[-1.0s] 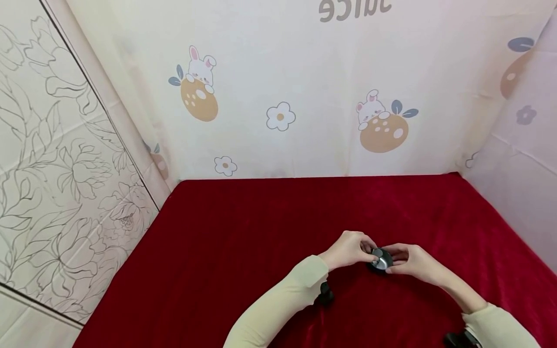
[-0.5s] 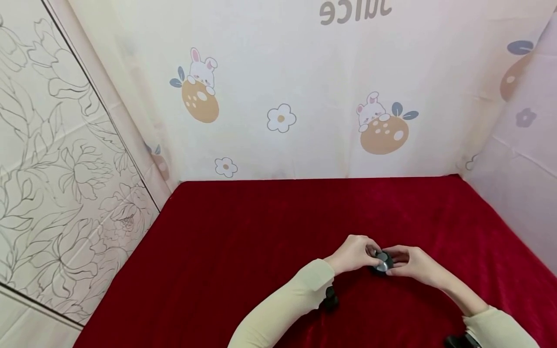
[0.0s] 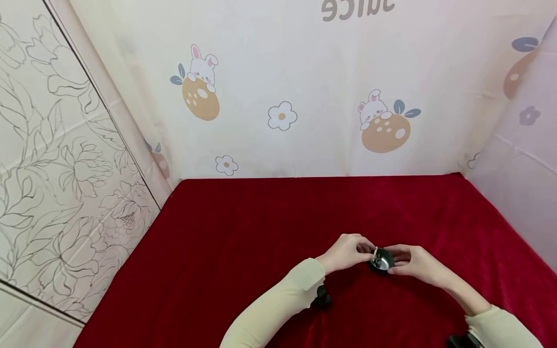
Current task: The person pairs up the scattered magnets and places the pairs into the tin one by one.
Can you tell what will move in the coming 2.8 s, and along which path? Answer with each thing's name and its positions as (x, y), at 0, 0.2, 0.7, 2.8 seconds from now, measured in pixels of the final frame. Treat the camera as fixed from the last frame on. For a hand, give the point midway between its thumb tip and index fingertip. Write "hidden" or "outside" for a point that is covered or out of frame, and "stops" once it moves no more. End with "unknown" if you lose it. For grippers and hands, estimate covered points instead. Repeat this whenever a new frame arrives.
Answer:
left hand: (386, 255) (380, 254) (344, 250) (396, 269)

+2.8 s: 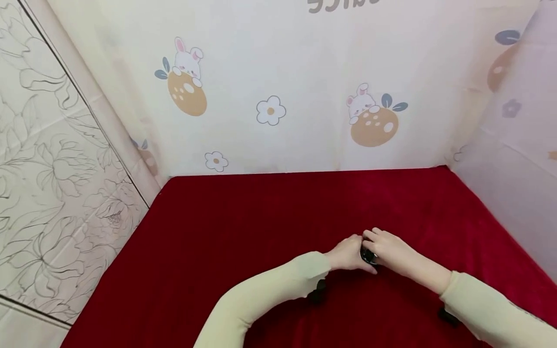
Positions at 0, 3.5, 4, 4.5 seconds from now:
small round dark tin: (369, 254) (246, 248) (244, 248) (280, 258)
right hand: (379, 256) (354, 254) (351, 258) (298, 260)

